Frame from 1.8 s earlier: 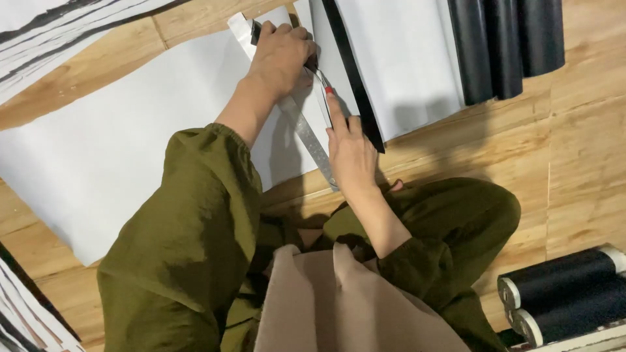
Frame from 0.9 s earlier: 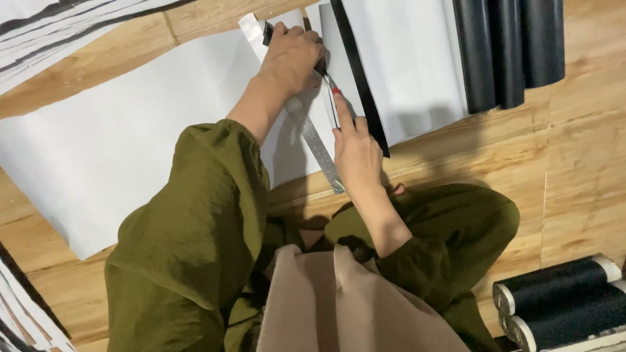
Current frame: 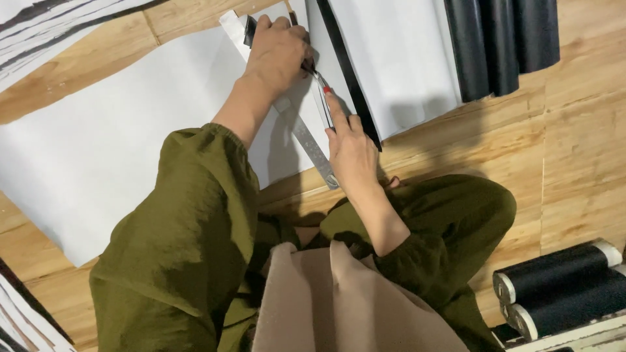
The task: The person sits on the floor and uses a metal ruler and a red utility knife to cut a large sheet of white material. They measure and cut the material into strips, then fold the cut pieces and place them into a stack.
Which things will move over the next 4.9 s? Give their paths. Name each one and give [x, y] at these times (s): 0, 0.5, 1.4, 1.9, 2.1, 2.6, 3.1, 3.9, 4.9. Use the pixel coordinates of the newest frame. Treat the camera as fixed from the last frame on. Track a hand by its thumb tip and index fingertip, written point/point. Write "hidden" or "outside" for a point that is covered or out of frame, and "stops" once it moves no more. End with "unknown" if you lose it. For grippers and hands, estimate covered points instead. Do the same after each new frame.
red utility knife: [331, 99] [330, 99] [350, 113] [356, 114] [366, 117] [398, 117] [396, 143] stops
long white sheet: [142, 135] [142, 135] [142, 135] [142, 135] [142, 135] [164, 134] [145, 170] [150, 159] hidden
left hand: [304, 72]/[304, 65] [305, 76]/[304, 60] [301, 80]/[306, 75] [307, 90]/[305, 36] [256, 87]/[213, 44] [92, 220]/[42, 242] [68, 235]/[42, 231] [81, 225]/[76, 229] [70, 198]/[63, 202]
right hand: [328, 131]/[331, 94] [329, 131]/[330, 94] [345, 138]/[358, 103] [348, 140]/[363, 103] [353, 141]/[372, 109] [391, 138]/[410, 123] [319, 135]/[328, 113] [314, 131]/[317, 112] unknown

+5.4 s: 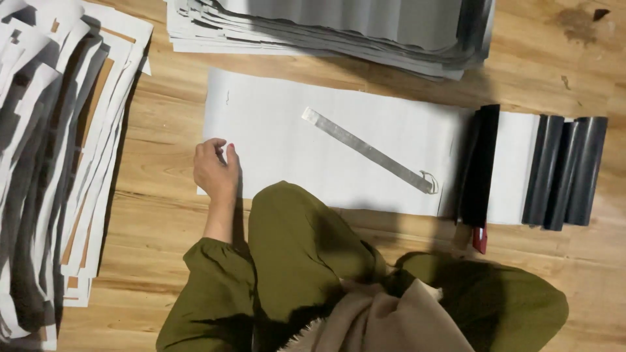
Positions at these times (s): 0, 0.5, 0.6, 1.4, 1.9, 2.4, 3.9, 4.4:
metal ruler: [369, 152] [369, 152] [369, 152] [369, 152] [358, 156] [393, 203] [498, 196] [498, 196]
long white sheet: [342, 12] [342, 12] [342, 12] outside [393, 45] [318, 151] [320, 159] [328, 156]
left hand: [231, 148]/[223, 146] [285, 84]/[280, 73] [318, 61]/[317, 39] [298, 16]/[306, 13] [326, 95]/[347, 90] [288, 175]/[303, 165] [166, 173]/[174, 179] [186, 171]/[187, 176]

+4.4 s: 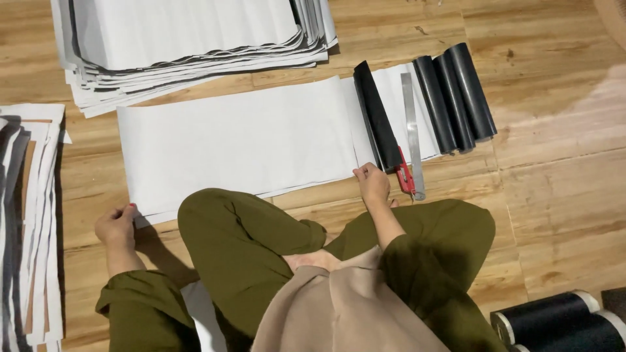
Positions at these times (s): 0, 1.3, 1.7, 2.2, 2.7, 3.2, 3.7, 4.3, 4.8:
left hand: [131, 207]/[132, 211] [140, 217]/[131, 220] [142, 218]/[132, 219] [142, 220]/[132, 220] [145, 222]/[134, 219] [144, 220]/[132, 222] [272, 151]/[254, 119] [340, 160]/[340, 124] [337, 167]/[340, 126]
right hand: [356, 170]/[361, 177] [356, 171]/[359, 174] [358, 172]/[361, 174] [360, 171]/[360, 173] [360, 172]/[360, 173] [360, 172]/[361, 173] [385, 165]/[388, 164] [454, 133]/[467, 134] [408, 164]/[420, 163]

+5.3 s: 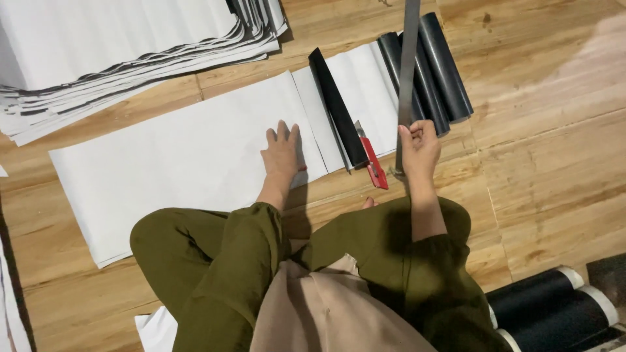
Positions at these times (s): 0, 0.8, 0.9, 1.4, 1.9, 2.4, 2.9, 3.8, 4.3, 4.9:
metal ruler: [408, 78] [303, 138] [302, 133] [305, 137] [303, 137] [302, 137] [298, 141] [276, 150] stops
long white sheet: [192, 165] [192, 165] [192, 165] [192, 165] [192, 165] [192, 165] [182, 162] [164, 182] stops
left hand: [300, 169]/[296, 128] [311, 168]/[290, 131] [312, 168]/[290, 131] [309, 167]/[296, 132] [300, 167]/[288, 132] [91, 223]/[57, 234] [75, 232]/[72, 240] [266, 166]/[254, 137] [279, 178]/[269, 141] [279, 178]/[271, 137]
right hand: [402, 128]/[411, 131] [322, 168]/[324, 161] [320, 171]/[324, 162] [320, 181]/[325, 163] [318, 183]/[322, 150] [315, 182]/[317, 152] [307, 185]/[310, 154] [290, 197]/[292, 165] [293, 196]/[297, 163] [294, 208]/[311, 207]

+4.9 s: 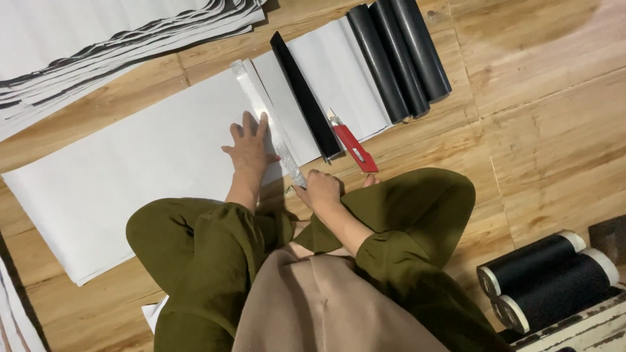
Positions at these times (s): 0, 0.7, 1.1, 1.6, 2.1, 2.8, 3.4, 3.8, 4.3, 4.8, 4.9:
right hand: [294, 189]/[312, 187] [297, 193]/[313, 193] [299, 190]/[315, 188] [300, 194]/[316, 186] [302, 194]/[317, 186] [302, 196]/[316, 189] [303, 196]/[316, 189] [303, 195]/[316, 189] [303, 198]/[316, 190] [325, 172]/[328, 154] [336, 167]/[339, 142]

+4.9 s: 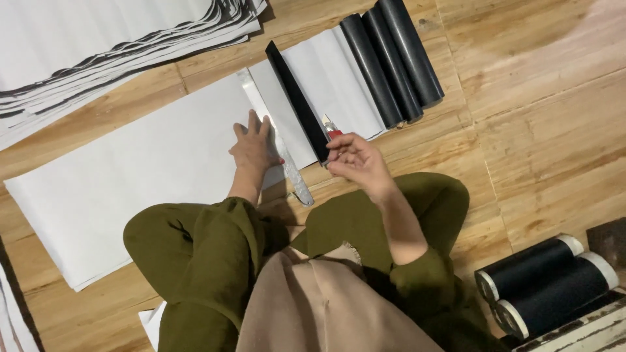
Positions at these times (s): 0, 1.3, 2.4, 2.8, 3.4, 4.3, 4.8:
red utility knife: [335, 135] [335, 135] [335, 135] [335, 135] [335, 135] [335, 135] [340, 151]
left hand: [280, 164]/[266, 120] [307, 111]/[301, 60] [273, 160]/[267, 127] [281, 154]/[268, 116] [281, 162]/[263, 117] [277, 165]/[267, 122] [279, 165]/[266, 121]
right hand: [330, 168]/[332, 144] [344, 113]/[375, 59] [381, 148]/[416, 102] [358, 160]/[380, 122] [591, 163]/[594, 139] [390, 127]/[413, 128] [354, 161]/[360, 144]

